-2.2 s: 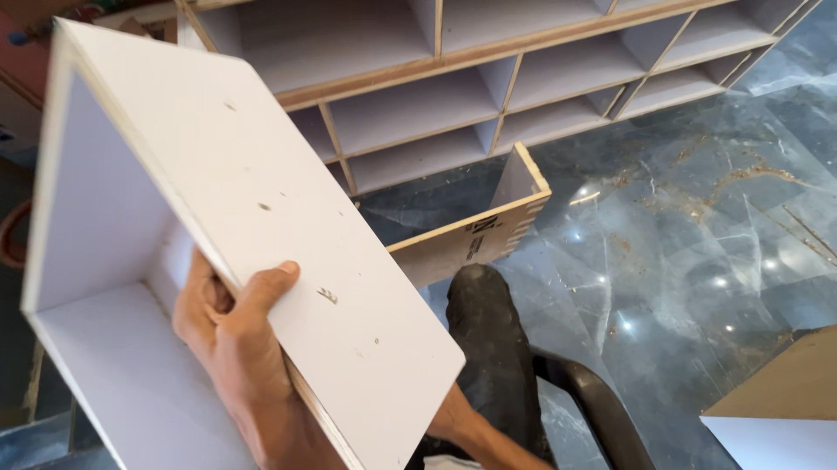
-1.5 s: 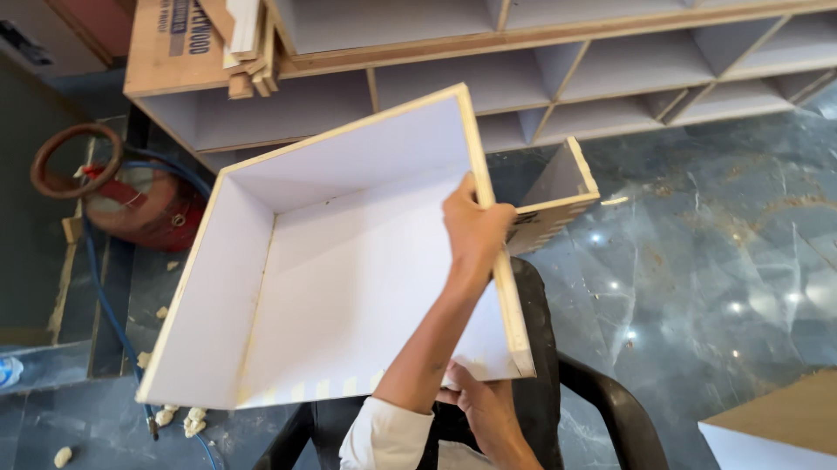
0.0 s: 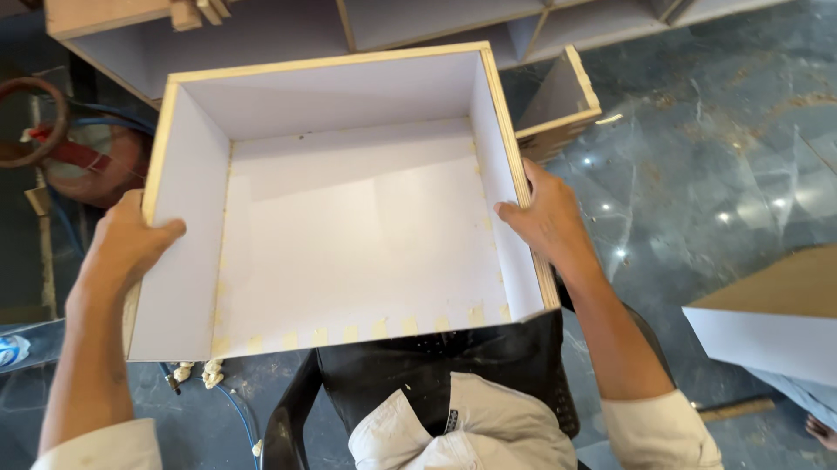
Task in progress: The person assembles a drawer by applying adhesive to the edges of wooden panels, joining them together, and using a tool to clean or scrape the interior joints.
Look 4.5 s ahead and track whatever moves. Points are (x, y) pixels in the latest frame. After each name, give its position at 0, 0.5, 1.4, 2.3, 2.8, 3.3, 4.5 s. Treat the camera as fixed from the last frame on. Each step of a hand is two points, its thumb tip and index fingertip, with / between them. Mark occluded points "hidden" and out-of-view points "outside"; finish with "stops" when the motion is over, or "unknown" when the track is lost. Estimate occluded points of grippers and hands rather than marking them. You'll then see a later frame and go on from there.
white laminated drawer with plain taped plywood bottom: (347, 209) (381, 194) (410, 190) (399, 179) (393, 180) (405, 179) (401, 168)
white utility knife: hidden (439, 327) (439, 327) (422, 347) (410, 362) (468, 321) (324, 158)
left hand: (178, 213)/(157, 204) (206, 218)/(199, 203) (260, 205)/(231, 187) (273, 305)/(242, 283) (279, 310)/(246, 283) (288, 315)/(256, 288) (291, 317)/(256, 296)
right hand: (503, 205)/(521, 154) (544, 128)/(538, 96) (591, 155)/(619, 121) (434, 347)/(445, 340) (395, 364)/(409, 345) (460, 307)/(449, 298) (331, 169)/(343, 171)

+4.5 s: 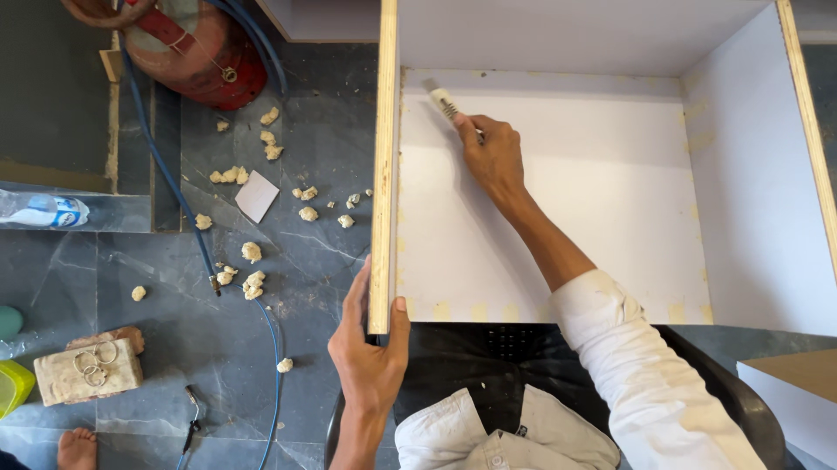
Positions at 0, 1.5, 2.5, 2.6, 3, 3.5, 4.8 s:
white laminated drawer with plain taped plywood bottom: (575, 163) (572, 193) (577, 193) (580, 186) (559, 189) (552, 193) (542, 203)
white utility knife: (447, 107) hidden (515, 353) stops
left hand: (397, 300)/(362, 265) (393, 301)/(355, 267) (405, 321)/(350, 273) (394, 322)/(349, 254) (386, 242)/(355, 192) (518, 312)/(487, 254) (791, 411)/(765, 279)
right hand: (455, 124)/(461, 127) (506, 351)/(494, 310) (494, 423)/(495, 397) (615, 439)/(603, 433) (816, 195)/(763, 211) (824, 221)/(754, 218) (731, 247)/(684, 231)

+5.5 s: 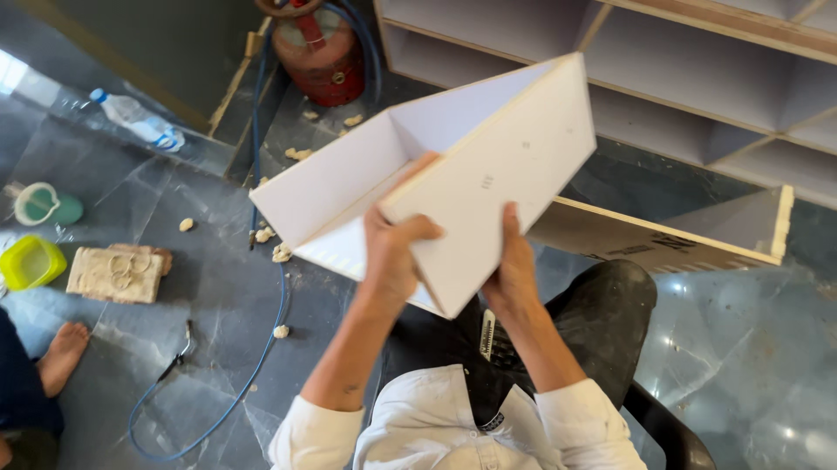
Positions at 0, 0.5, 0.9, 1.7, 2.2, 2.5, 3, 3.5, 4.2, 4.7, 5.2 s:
white laminated drawer with plain taped plywood bottom: (432, 189) (410, 178) (414, 181) (359, 192) (341, 177) (381, 180) (436, 201) (517, 149) (439, 167) (440, 160) (411, 138)
drawer with printed plywood bottom: (674, 235) (674, 235) (674, 235) (695, 270) (722, 250) (705, 269) stops
left hand: (437, 228)/(435, 162) (351, 202)/(355, 159) (355, 188)/(367, 161) (360, 130)/(358, 133) (254, 164)/(255, 180) (318, 174)/(309, 183) (439, 169)/(421, 165) (452, 131)/(437, 135) (360, 181)/(349, 202) (366, 188)/(369, 202) (336, 150)/(325, 142)
right hand: (520, 207)/(488, 194) (522, 301)/(516, 297) (639, 310)/(646, 328) (719, 290)/(744, 283) (637, 214)/(656, 217) (481, 165)/(463, 188) (505, 173)/(476, 178) (568, 156)/(569, 138) (464, 201)/(482, 155) (457, 200)/(479, 152) (489, 180)/(482, 159)

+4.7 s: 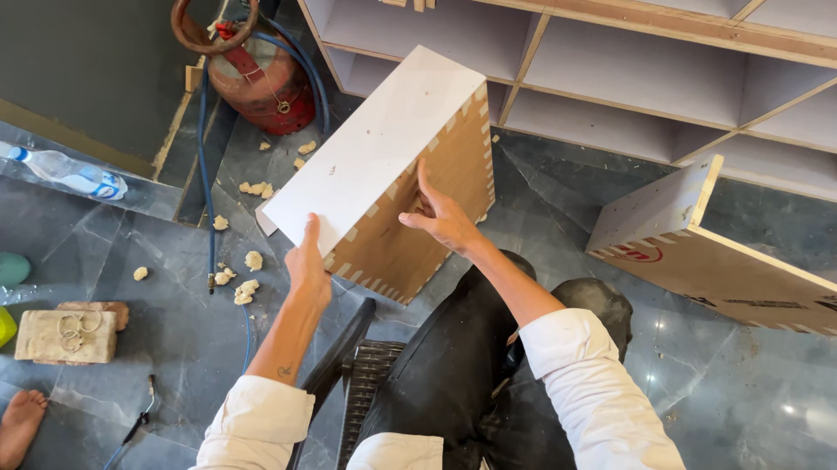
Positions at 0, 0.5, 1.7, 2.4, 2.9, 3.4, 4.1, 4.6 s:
white laminated drawer with plain taped plywood bottom: (386, 176) (361, 151) (376, 187) (377, 149) (374, 136) (379, 161) (396, 155) (399, 158)
left hand: (311, 216)/(322, 226) (281, 177)/(272, 169) (290, 222)/(284, 220) (296, 169)/(289, 165) (296, 154)/(290, 149) (307, 147)/(303, 141) (305, 177)/(297, 165) (313, 195)/(304, 182)
right hand: (405, 219)/(426, 163) (435, 194)/(428, 170) (487, 165)/(482, 155) (476, 173)/(503, 139) (481, 152)/(487, 149) (485, 209)/(487, 208) (511, 215)/(516, 181) (476, 246)/(475, 247)

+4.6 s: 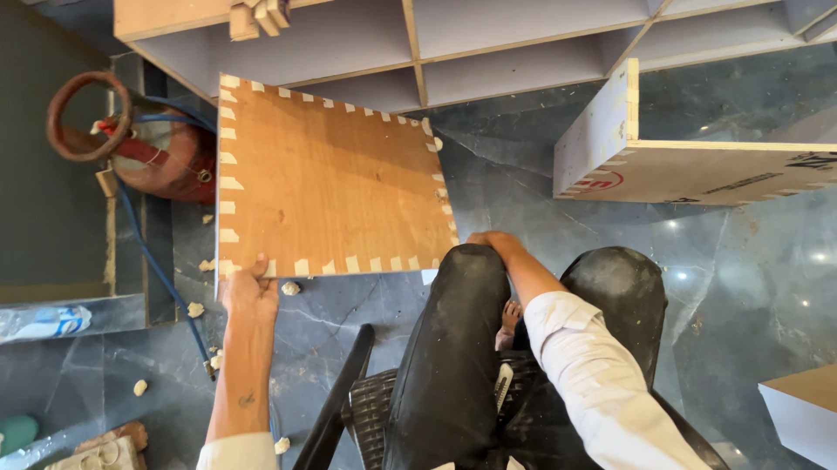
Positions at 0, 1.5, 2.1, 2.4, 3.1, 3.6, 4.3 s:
white laminated drawer with plain taped plywood bottom: (333, 185) hidden (343, 188) (382, 177) (360, 188) (367, 177) (420, 189)
crumpled wad of masking tape: (437, 144) (468, 182) (500, 188) (517, 122) hidden hidden hidden
right hand: (446, 247)/(447, 247) (466, 178)/(464, 179) (506, 175)/(505, 182) (502, 130)/(513, 117) (255, 283)/(243, 242) (256, 252)/(262, 245) (293, 238)/(321, 226)

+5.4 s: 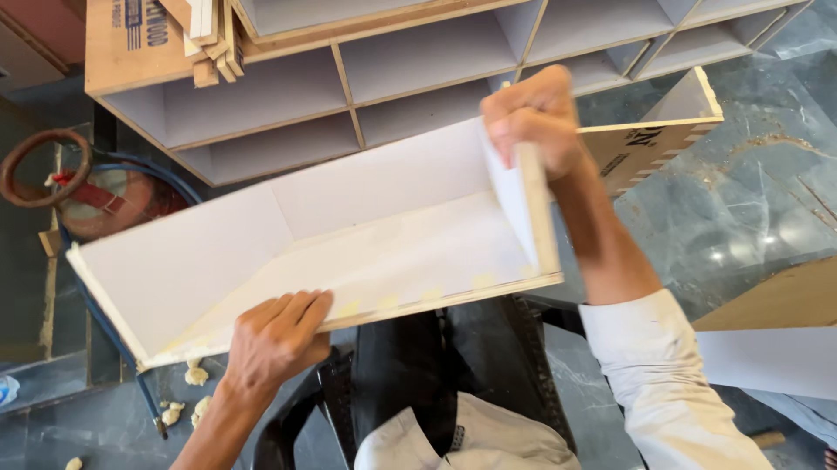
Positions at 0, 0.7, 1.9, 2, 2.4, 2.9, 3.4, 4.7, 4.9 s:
white laminated drawer with plain taped plywood bottom: (340, 248) (388, 227) (380, 191) (382, 187) (392, 181) (383, 180) (390, 175) (397, 145) (401, 139)
left hand: (309, 316)/(323, 294) (387, 298)/(395, 287) (401, 294)/(418, 265) (406, 290)/(425, 261) (427, 298)/(424, 254) (211, 221)/(122, 171) (231, 245)/(224, 213) (246, 222)/(223, 170) (256, 212)/(233, 158)
right hand: (505, 125)/(506, 150) (695, 120)/(666, 181) (584, 179)/(586, 109) (578, 183)/(580, 123) (558, 187)/(570, 149) (557, 198)/(564, 152) (562, 204)/(560, 154) (576, 191)/(584, 136) (576, 184)/(586, 131)

